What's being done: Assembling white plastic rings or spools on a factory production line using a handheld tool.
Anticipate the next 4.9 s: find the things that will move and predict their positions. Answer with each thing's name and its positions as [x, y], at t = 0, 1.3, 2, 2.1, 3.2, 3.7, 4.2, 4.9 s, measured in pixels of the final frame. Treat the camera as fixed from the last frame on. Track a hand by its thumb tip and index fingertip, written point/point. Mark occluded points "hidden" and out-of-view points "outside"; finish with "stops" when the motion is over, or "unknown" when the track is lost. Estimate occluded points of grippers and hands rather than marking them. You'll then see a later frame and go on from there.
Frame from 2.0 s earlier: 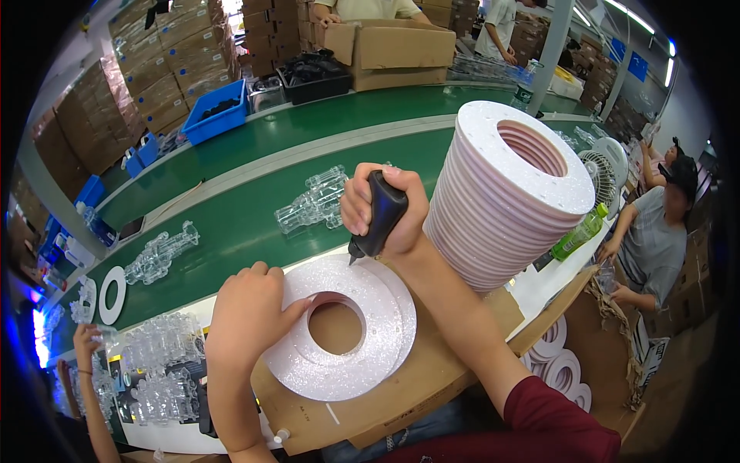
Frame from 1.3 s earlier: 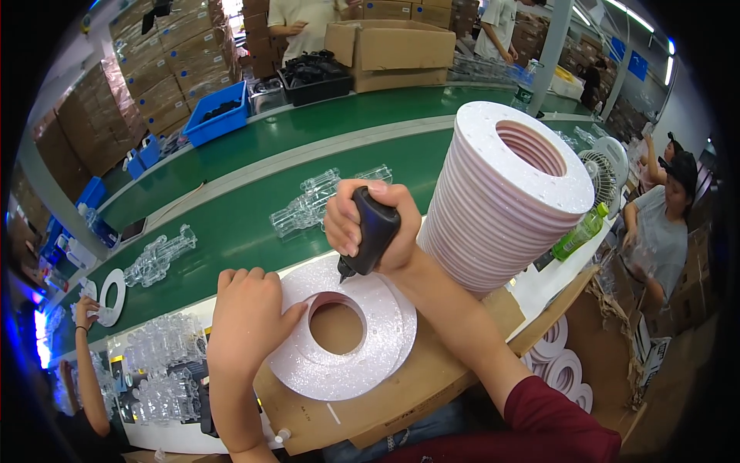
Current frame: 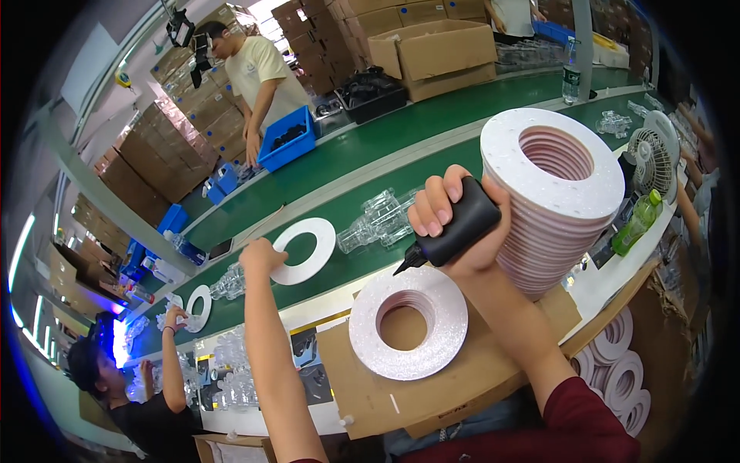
black glue bottle: [458, 223] [420, 235] [419, 241] [419, 242] [428, 230] stops
white plastic ring: [301, 250] [303, 266] stops
left hand: [285, 258]/[270, 255] [392, 309]/[372, 282] [387, 306]/[364, 295] [385, 310]/[359, 299] [382, 314]/[354, 307] [381, 319]/[352, 315] [386, 306]/[365, 290] [386, 311]/[360, 304]
right hand: [491, 173]/[464, 200] [425, 186]/[411, 218] [420, 194]/[409, 226] [420, 196]/[411, 227] [433, 189]/[422, 217] [428, 189]/[418, 216] [439, 185]/[423, 214] [434, 192]/[422, 218]

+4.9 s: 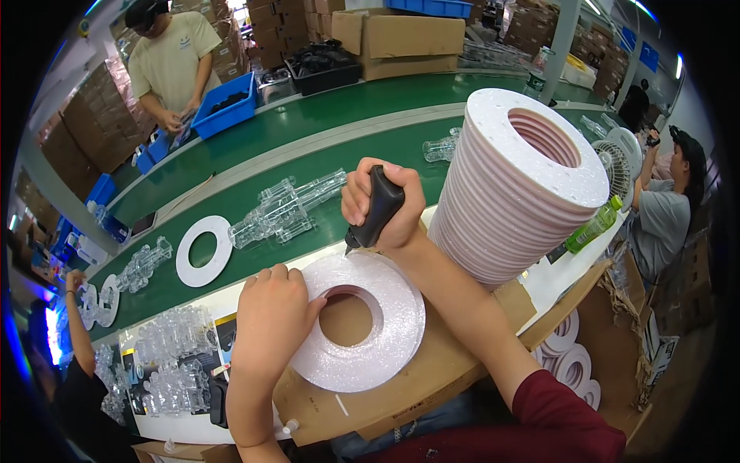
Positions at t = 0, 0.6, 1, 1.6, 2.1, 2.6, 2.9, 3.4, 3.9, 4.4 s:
black glue bottle: [378, 208] [381, 207] [375, 217] [373, 219] [374, 211] [373, 217] [371, 220] [369, 221] [392, 199] [387, 205]
left hand: [322, 300]/[291, 293] [320, 299]/[289, 292] [324, 298]/[287, 297] [316, 308]/[279, 318] [315, 311]/[278, 319] [320, 300]/[296, 284] [320, 306]/[291, 290] [320, 313]/[281, 309] [317, 305]/[288, 300] [317, 302]/[288, 297]
right hand: [390, 162]/[372, 192] [393, 154]/[371, 185] [381, 164]/[366, 199] [378, 168]/[365, 203] [385, 157]/[365, 190] [379, 161]/[361, 199] [374, 165]/[361, 202] [369, 168]/[358, 205] [405, 144]/[383, 179] [397, 152]/[379, 188]

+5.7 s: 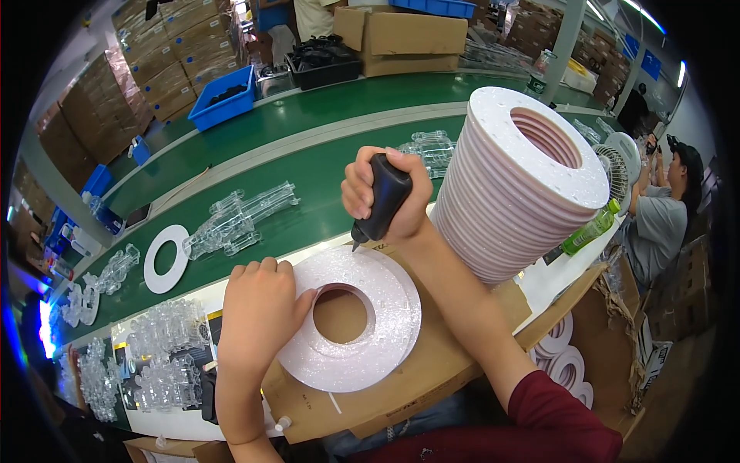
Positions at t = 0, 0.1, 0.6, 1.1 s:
black glue bottle: [384, 199] [385, 199] [380, 204] [373, 215]
left hand: [309, 294]/[281, 287] [309, 295]/[281, 287] [309, 301]/[273, 299] [306, 294]/[280, 285]
right hand: [393, 148]/[373, 182] [393, 149]/[374, 182] [384, 154]/[369, 187] [378, 162]/[362, 200]

